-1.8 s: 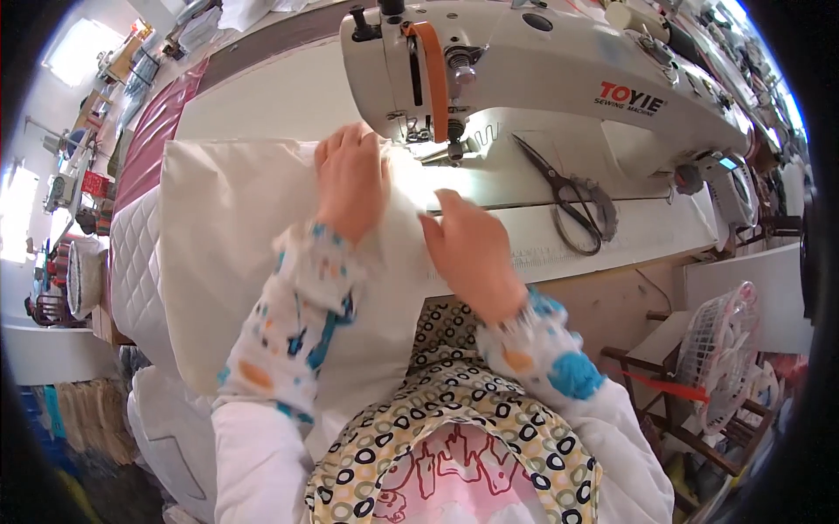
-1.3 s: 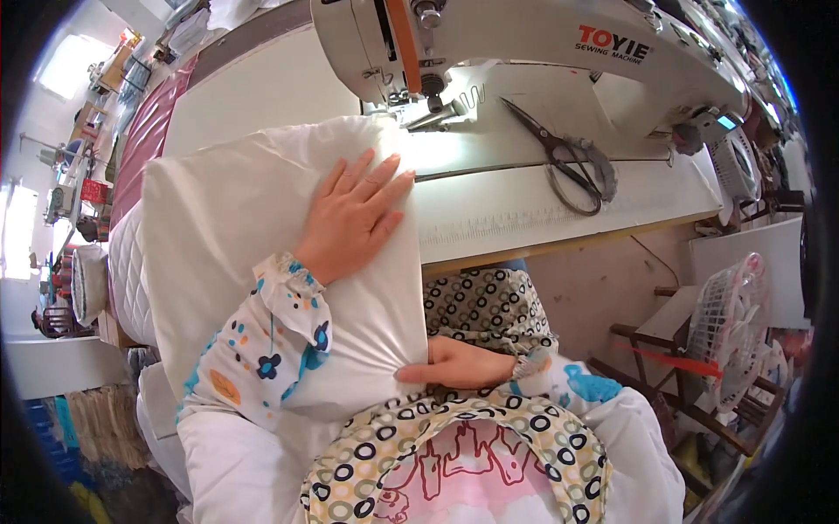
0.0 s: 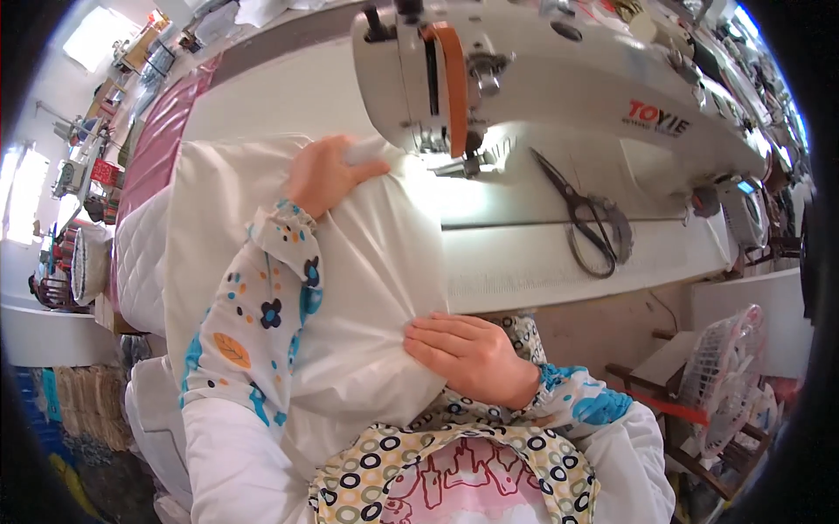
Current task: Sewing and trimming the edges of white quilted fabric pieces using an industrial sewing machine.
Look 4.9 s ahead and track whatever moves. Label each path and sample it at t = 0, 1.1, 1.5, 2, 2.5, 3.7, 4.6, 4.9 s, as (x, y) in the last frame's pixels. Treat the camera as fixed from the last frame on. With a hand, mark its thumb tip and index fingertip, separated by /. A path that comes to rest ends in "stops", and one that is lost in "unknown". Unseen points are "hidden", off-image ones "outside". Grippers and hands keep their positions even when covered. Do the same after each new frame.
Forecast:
white quilted satin fabric piece: (295, 282) (270, 207) (270, 207) (270, 207) (270, 207) (319, 293) (324, 245) (331, 223)
round gray sewing machine dial: (704, 200) (720, 197) (725, 197) (708, 188) (710, 186) (705, 210) stops
left hand: (389, 170)/(349, 162) (433, 265)/(410, 241) (639, 246)/(649, 228) (711, 186)/(729, 178) (709, 183)/(726, 174) (360, 156)/(340, 117) (351, 103)/(339, 96) (330, 109)/(328, 94)
right hand: (438, 360)/(412, 342) (647, 230)/(650, 217) (716, 190)/(733, 199) (701, 181)/(705, 195) (698, 188)/(720, 190) (414, 367)/(385, 357) (435, 320)/(416, 304) (432, 276)/(413, 259)

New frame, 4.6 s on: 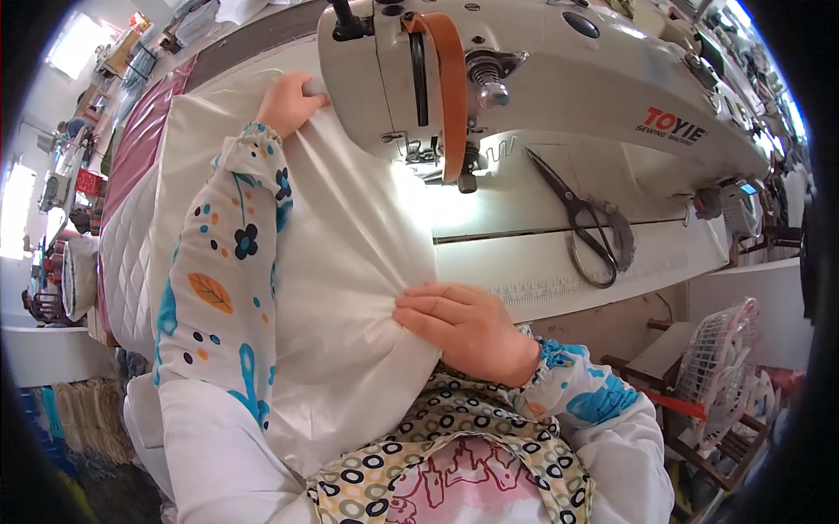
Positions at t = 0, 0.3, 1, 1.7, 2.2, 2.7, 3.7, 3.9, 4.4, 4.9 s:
white quilted satin fabric piece: (302, 255) (308, 230) (272, 282) (271, 295) (265, 265) (264, 247) (281, 250) (283, 259) (249, 211) (247, 143)
left hand: (327, 95)/(315, 89) (304, 103)/(303, 88) (200, 297)/(183, 272) (207, 372)/(191, 357) (218, 369)/(206, 357) (220, 386)/(221, 355) (366, 336)/(405, 301) (373, 345)/(409, 323) (378, 325)/(407, 304) (379, 258)/(400, 236)
right hand: (427, 328)/(405, 314) (422, 281)/(400, 264) (397, 420)/(366, 423) (411, 367)/(402, 317) (411, 305)/(403, 262) (413, 353)/(410, 323) (469, 333)/(451, 312) (489, 285)/(470, 273) (453, 220)/(420, 219) (460, 228)/(427, 225)

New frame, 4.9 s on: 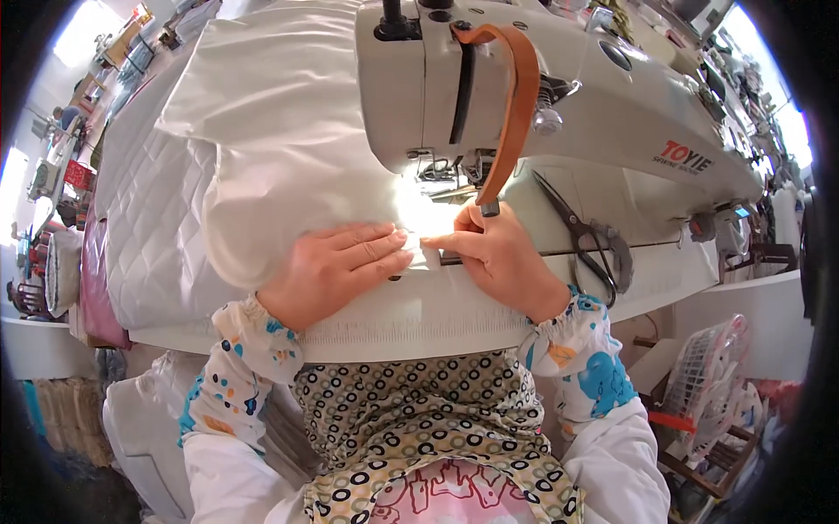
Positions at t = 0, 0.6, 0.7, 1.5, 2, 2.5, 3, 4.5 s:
white quilted satin fabric piece: (256, 144) (249, 129) (249, 129) (253, 126) (250, 122) (240, 118) (239, 119) (271, 136)
left hand: (381, 275)/(405, 253) (366, 197)/(390, 184) (366, 195)/(390, 183) (366, 191)/(390, 180) (358, 189)/(387, 176) (348, 193)/(380, 180) (355, 190)/(383, 178) (356, 186)/(370, 158)
right hand: (464, 247)/(432, 243) (496, 196)/(508, 185) (500, 194)/(511, 188) (512, 179)/(515, 179) (499, 180)/(499, 175) (491, 169)/(492, 176) (496, 171)/(501, 176) (456, 297)/(447, 287)

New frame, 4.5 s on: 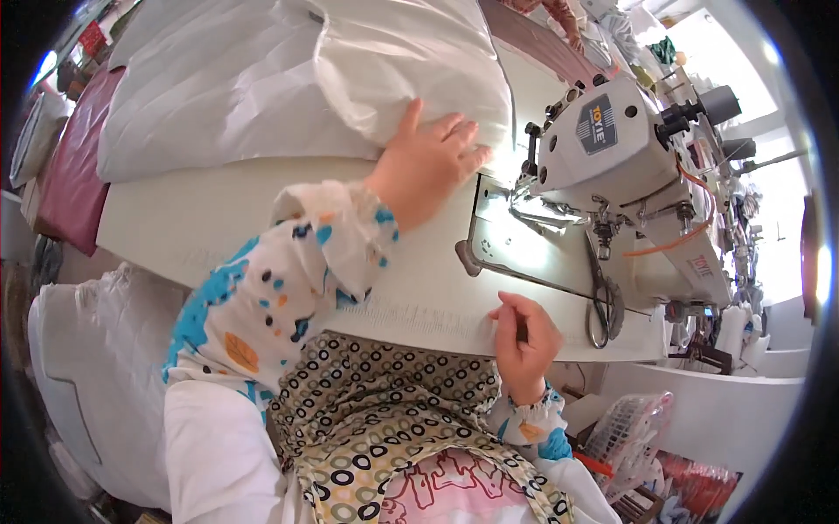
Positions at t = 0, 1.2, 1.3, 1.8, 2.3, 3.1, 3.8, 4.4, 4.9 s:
white quilted satin fabric piece: (347, 72) (355, 22) stops
white quilted satin fabric piece: (105, 373) (82, 256) (221, 141) (334, 186) (139, 267) (268, 273) (266, 269) (262, 257) (262, 252)
right hand: (508, 306)/(506, 294) (329, 435)/(327, 309) (328, 430)/(333, 275) (507, 269)/(530, 223) (299, 448)/(257, 427) (422, 392)/(418, 387) (493, 238)/(503, 222) (494, 240)/(499, 212) (536, 225)/(553, 209)

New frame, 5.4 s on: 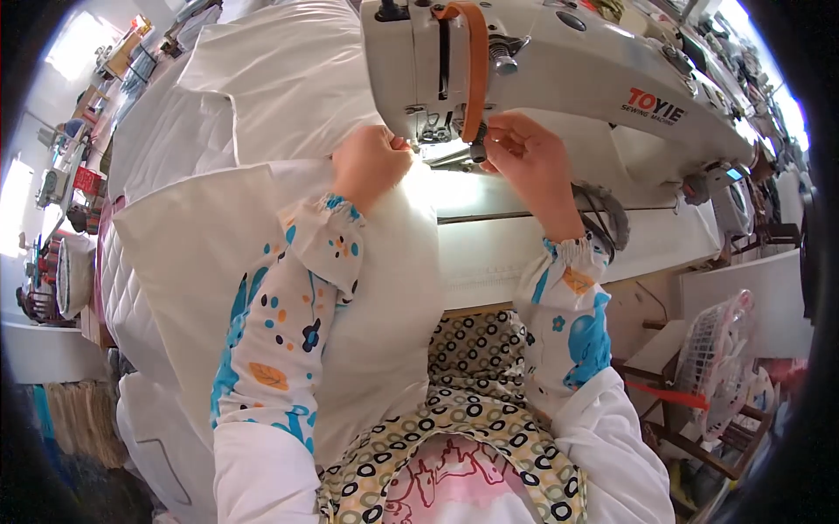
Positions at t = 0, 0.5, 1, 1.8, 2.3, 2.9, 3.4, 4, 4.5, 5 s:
white quilted satin fabric piece: (262, 288) (266, 288) (271, 281) (263, 254) (254, 259) (258, 288) (254, 287) (248, 288) stops
large black scissors: (593, 210) (593, 210) (593, 210) (593, 210) (593, 210) (568, 221) (477, 244) (571, 225) (571, 202) (571, 202)
left hand: (401, 152)/(394, 157) (415, 157)/(411, 151) (437, 178)/(432, 180) (454, 197)/(457, 195) (449, 206)/(447, 206) (415, 166)/(412, 164) (418, 171)/(415, 170) (407, 158)/(406, 157) (411, 161)/(411, 157) (412, 154)/(411, 150)
right hand: (485, 143)/(482, 125) (486, 144)/(485, 133) (456, 161)/(450, 162) (479, 194)/(484, 198) (489, 204)/(492, 202) (574, 249)/(581, 231) (503, 230)/(469, 281) (560, 254)/(579, 257) (477, 179)/(490, 160) (434, 158)/(446, 166)

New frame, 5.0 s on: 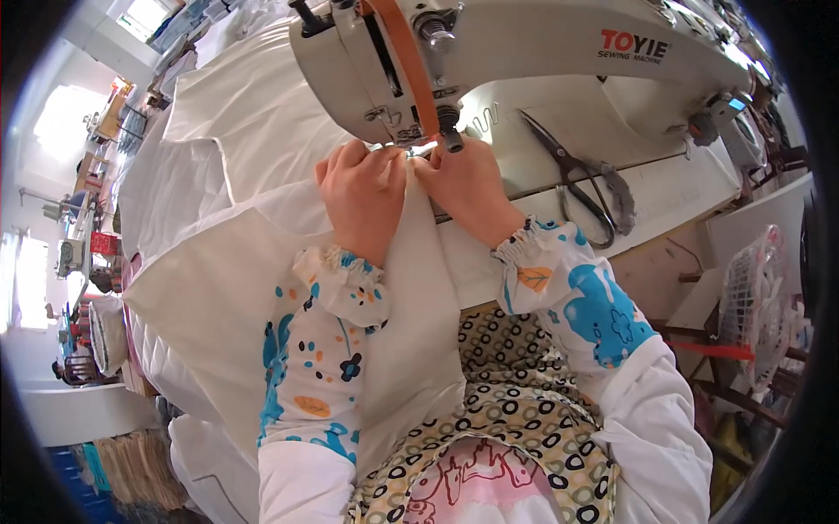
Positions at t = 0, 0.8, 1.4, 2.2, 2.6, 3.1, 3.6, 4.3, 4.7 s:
left hand: (396, 160)/(395, 156) (409, 159)/(408, 161) (413, 152)/(412, 157) (419, 163)/(414, 164) (400, 169)/(395, 152) (399, 172)/(397, 168) (399, 169)/(394, 165) (392, 161)/(389, 161) (396, 163)/(391, 163)
right hand: (422, 158)/(436, 163) (436, 147)/(445, 144) (433, 140)/(444, 146) (445, 150)/(455, 150) (422, 157)/(435, 157) (418, 170)/(436, 163) (418, 158)/(435, 163) (432, 159)/(438, 152) (412, 161)/(431, 165)

